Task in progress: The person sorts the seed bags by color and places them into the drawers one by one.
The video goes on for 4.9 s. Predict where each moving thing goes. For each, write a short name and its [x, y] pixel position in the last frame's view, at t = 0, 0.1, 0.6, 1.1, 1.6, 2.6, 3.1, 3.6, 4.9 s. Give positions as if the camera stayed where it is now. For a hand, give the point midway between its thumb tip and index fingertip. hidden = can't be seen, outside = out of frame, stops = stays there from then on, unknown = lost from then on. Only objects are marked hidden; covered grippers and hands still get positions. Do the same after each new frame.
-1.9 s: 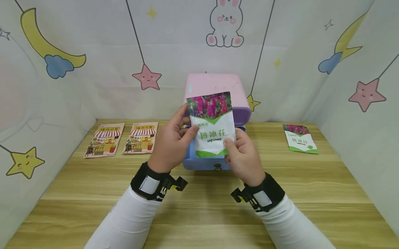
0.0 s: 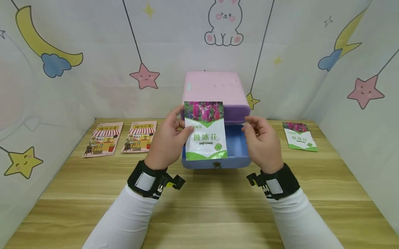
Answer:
green and white flower seed bag: [205, 131] [205, 132] [204, 134] [201, 143] [199, 150] [203, 145] [204, 142] stops
left hand: [186, 115] [186, 115] [186, 118] [188, 129] [189, 135] [190, 132] [190, 130] stops
right hand: [241, 121] [245, 120] [250, 121] [250, 123] stops

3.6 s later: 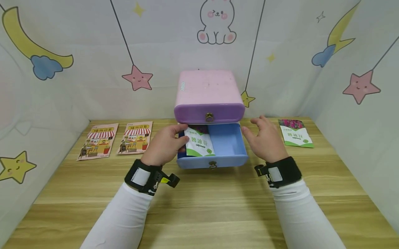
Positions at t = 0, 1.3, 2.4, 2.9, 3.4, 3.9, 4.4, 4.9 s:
left hand: [185, 131] [183, 129] [165, 116] [162, 116] unknown
right hand: [243, 124] [243, 124] [243, 124] [252, 124] [269, 124] [285, 129] [289, 134] [289, 136]

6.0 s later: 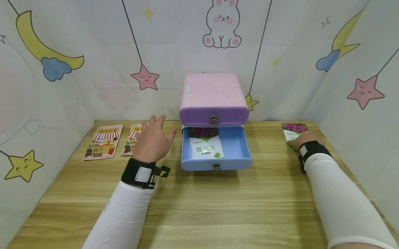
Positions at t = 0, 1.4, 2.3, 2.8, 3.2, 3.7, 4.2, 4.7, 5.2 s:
green and white flower seed bag: [297, 135] [296, 132] [296, 122] [293, 113] [287, 108] [280, 103] [258, 106] [235, 114] [221, 122]
right hand: [293, 140] [297, 135] [296, 123] [296, 115] [291, 112] [286, 109] [266, 111] [244, 118] [230, 126]

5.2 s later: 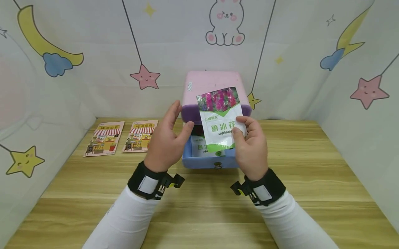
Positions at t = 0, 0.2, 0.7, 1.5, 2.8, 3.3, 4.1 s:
green and white flower seed bag: [222, 120] [217, 123] [207, 128] [204, 128] [201, 131] [202, 131] [205, 140]
left hand: [183, 110] [187, 113] [194, 117] [192, 117] [189, 117] [189, 119] [194, 125]
right hand: [232, 124] [228, 126] [218, 131] [215, 134] [235, 124] [249, 119] [255, 118]

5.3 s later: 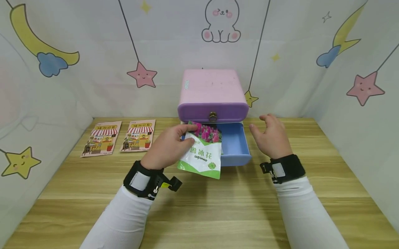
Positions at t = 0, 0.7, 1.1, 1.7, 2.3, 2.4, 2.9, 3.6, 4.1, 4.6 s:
green and white flower seed bag: [202, 150] [202, 149] [202, 148] [203, 142] stops
left hand: [194, 133] [193, 135] [193, 136] [189, 130] [190, 128] [190, 129] [190, 129] [191, 129] [191, 128] [184, 123]

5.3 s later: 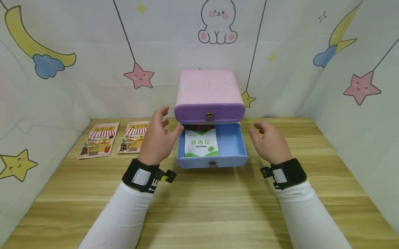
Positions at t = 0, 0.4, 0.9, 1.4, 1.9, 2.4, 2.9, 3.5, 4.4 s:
left hand: [173, 116] [177, 115] [179, 109] stops
right hand: [248, 127] [239, 132] [224, 145] [215, 157] [202, 170] [195, 180] [198, 177] [200, 170] [199, 166]

